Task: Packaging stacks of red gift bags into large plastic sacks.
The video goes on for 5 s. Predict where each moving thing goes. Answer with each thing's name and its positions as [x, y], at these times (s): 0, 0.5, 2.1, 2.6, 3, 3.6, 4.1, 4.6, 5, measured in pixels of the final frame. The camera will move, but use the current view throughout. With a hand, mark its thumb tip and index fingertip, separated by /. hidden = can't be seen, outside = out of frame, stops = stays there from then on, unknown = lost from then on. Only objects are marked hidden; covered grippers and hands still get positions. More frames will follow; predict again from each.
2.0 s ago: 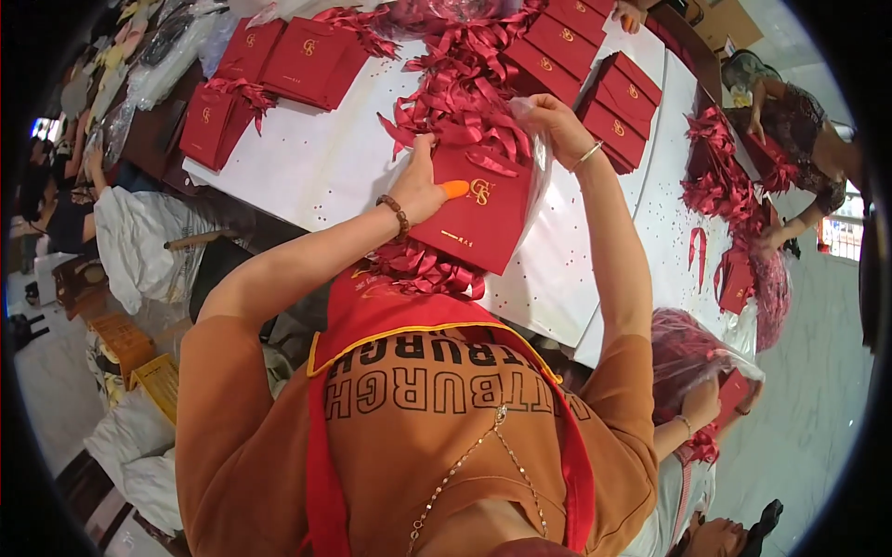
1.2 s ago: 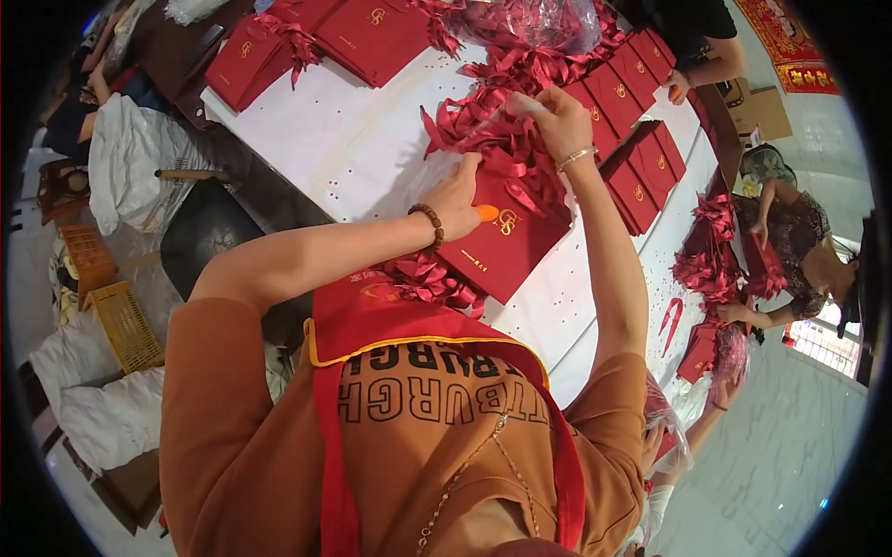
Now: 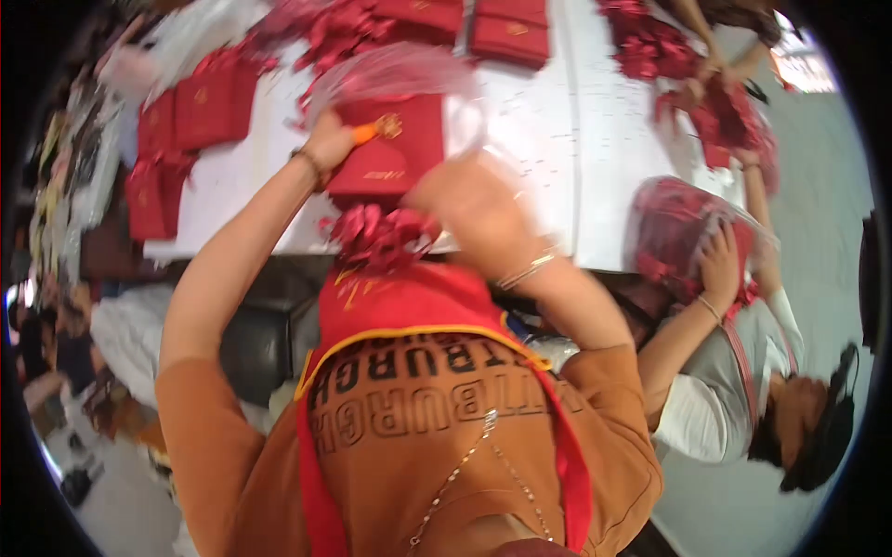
clear plastic sack: [404, 111] [401, 145] [411, 172] [407, 169] [402, 172] [402, 172] [402, 172] [387, 174] [383, 176]
stack of red gift bags: [389, 142] [376, 154] [393, 151] [397, 159] [399, 155] [382, 165] [381, 170] [371, 174] [365, 185]
left hand: [365, 127]/[359, 107] [360, 130]/[345, 113] [373, 135]/[342, 118] [382, 140]/[343, 109] [385, 145]/[336, 107] [384, 152]/[345, 114] [379, 148]/[345, 126] [394, 144]/[409, 113] [385, 153]/[404, 145]
right hand: [434, 199]/[423, 181] [430, 239]/[447, 203] [383, 320]/[365, 306] [411, 356]/[404, 343] [386, 201]/[386, 193] [373, 155]/[373, 89] [389, 229]/[376, 163] [388, 229]/[371, 166] [378, 235]/[369, 176]

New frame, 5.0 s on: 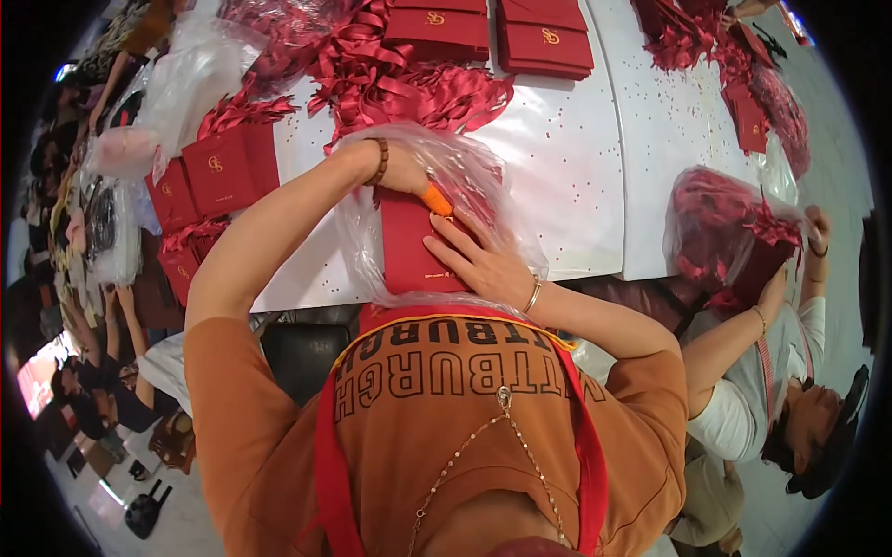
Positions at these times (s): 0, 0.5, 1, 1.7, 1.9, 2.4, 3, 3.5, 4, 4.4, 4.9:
clear plastic sack: [439, 223] [437, 221] [426, 213] [431, 240] stops
stack of red gift bags: [426, 244] [419, 232] [429, 238] [422, 224] [429, 229] [427, 213] [430, 217] [431, 216] [426, 229] [415, 252] [411, 264]
stack of red gift bags: [188, 265] [188, 265] [188, 265] [188, 265] [202, 257] [215, 251] [215, 270] [296, 240] [290, 230] [214, 206] [245, 198]
left hand: [442, 211]/[457, 190] [436, 207]/[458, 185] [449, 210]/[448, 142] [324, 315]/[332, 265] [190, 273]/[177, 262] [205, 253]/[188, 245] [199, 287]/[189, 273] [287, 269]/[261, 240] [284, 254]/[263, 237] [204, 237]/[178, 214] [237, 233]/[205, 211]
right hand: [446, 290]/[430, 237] [446, 275]/[429, 228] [462, 262]/[435, 224] [454, 277]/[429, 219] [464, 278]/[433, 221] [471, 281]/[443, 216] [469, 281]/[439, 222] [460, 283]/[436, 222] [450, 292]/[430, 230] [431, 308]/[404, 255] [261, 237]/[190, 196]

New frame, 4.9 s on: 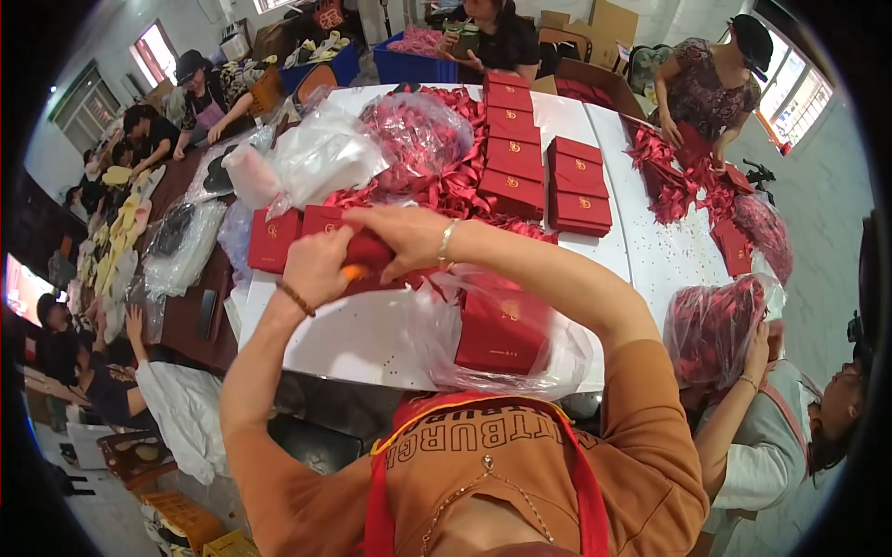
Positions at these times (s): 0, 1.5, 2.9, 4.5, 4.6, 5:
stack of red gift bags: [365, 258] [336, 329] [347, 326] [291, 171] [291, 171] [298, 173]
left hand: [362, 272]/[347, 242] [273, 330]/[282, 301] [344, 344]/[318, 320] [242, 227]/[239, 196] [244, 226]/[242, 195] [235, 233]/[229, 194]
right hand: [386, 280]/[348, 223] [380, 337]/[349, 271] [362, 331]/[361, 290] [315, 198]/[344, 140] [317, 199]/[345, 141] [338, 208]/[359, 132]

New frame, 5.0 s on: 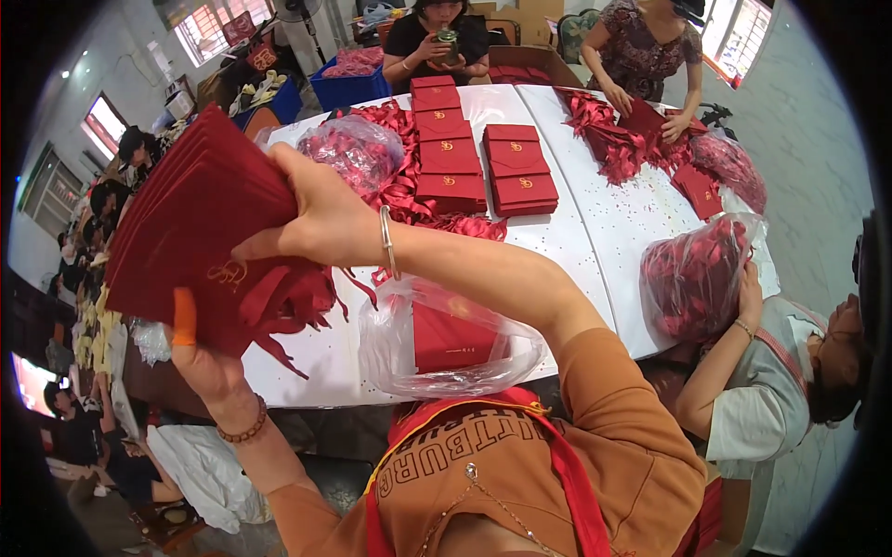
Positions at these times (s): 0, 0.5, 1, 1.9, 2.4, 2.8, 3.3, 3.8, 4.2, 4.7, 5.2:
clear plastic sack: [449, 337] [449, 337] [449, 337] [472, 284] [488, 303] [470, 316] [478, 316] [479, 333] [480, 342] [470, 326] [470, 326]
stack of red gift bags: [209, 234] [215, 223] [259, 241] [449, 345] [449, 312] [453, 315] [457, 307] [459, 308] [457, 313] [454, 313] [449, 322]
left hand: [181, 294]/[171, 261] [204, 267]/[163, 250] [169, 260]/[181, 223] [424, 331]/[432, 314] [432, 307]/[434, 299] [446, 311]/[422, 292] [449, 306]/[417, 288] [445, 301]/[429, 284] [447, 309]/[416, 285] [455, 306]/[417, 282] [447, 329]/[412, 297]
right hand: [247, 255]/[252, 183] [260, 252]/[274, 165] [325, 238]/[336, 156] [514, 274]/[476, 227] [535, 279]/[497, 221] [527, 290]/[493, 231] [523, 380]/[524, 347] [516, 404]/[507, 397] [543, 427]/[534, 423] [457, 339]/[450, 307] [462, 355]/[438, 313]

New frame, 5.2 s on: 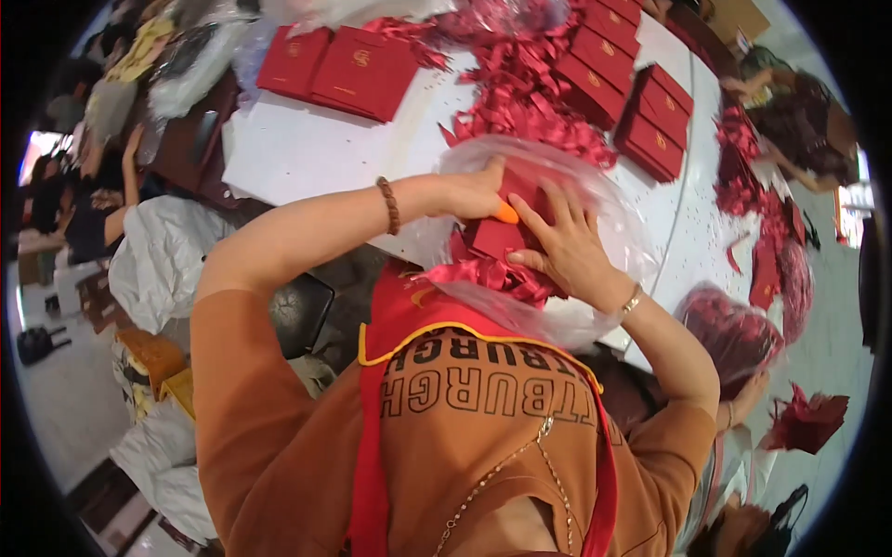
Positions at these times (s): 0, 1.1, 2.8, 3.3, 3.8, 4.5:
stack of red gift bags: [519, 216] [526, 226] [525, 228] [526, 228] [531, 235] [532, 236]
stack of red gift bags: [364, 72] [370, 83] [384, 115] [386, 117] [381, 123] [424, 43]
left hand: [513, 222]/[489, 162] [337, 92]/[333, 93] [371, 129]/[360, 88] [376, 124]/[361, 96] [372, 129]/[358, 99] [392, 63]/[377, 11]
right hand: [513, 259]/[515, 200] [514, 264]/[519, 204] [510, 269]/[515, 209] [510, 266]/[515, 206] [509, 267]/[520, 207] [510, 87]/outside

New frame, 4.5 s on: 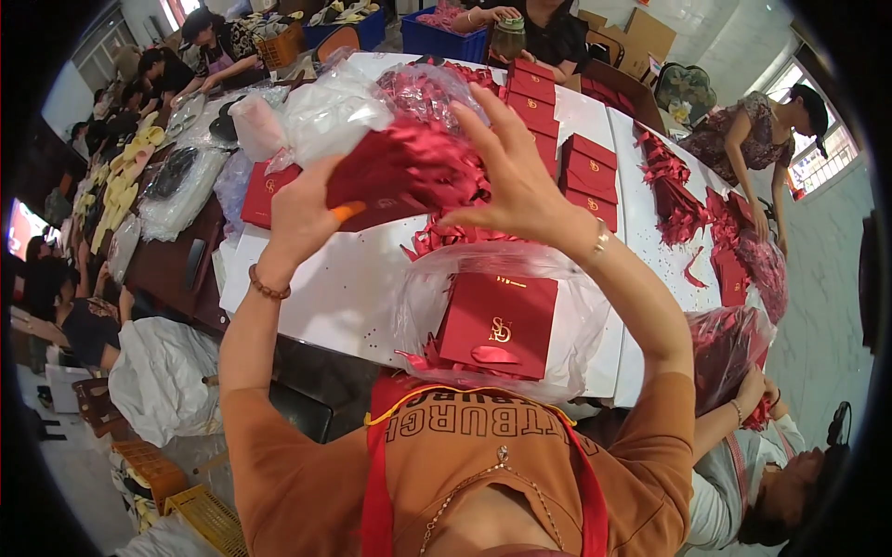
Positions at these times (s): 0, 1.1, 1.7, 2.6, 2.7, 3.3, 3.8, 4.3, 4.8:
clear plastic sack: [499, 323] [499, 323] [499, 323] [499, 323] [499, 323] [499, 323] [499, 323] [529, 341] [506, 313]
stack of red gift bags: [379, 181] [365, 265] [360, 270] [370, 276] [370, 273] [337, 215] [343, 185] [502, 322] [486, 329]
left hand: [358, 205]/[340, 161] [359, 285]/[348, 247] [284, 255]/[308, 232] [382, 275]/[372, 233] [381, 275]/[373, 235] [338, 228]/[319, 197] [274, 149]/[296, 128] [480, 286]/[491, 276] [483, 306]/[480, 290]
right hand: [446, 214]/[453, 110] [380, 278]/[367, 241] [391, 286]/[376, 223] [393, 281]/[388, 235] [401, 281]/[383, 231] [483, 257]/[456, 227] [535, 288]/[527, 261] [553, 265]/[542, 250] [560, 269]/[549, 199]

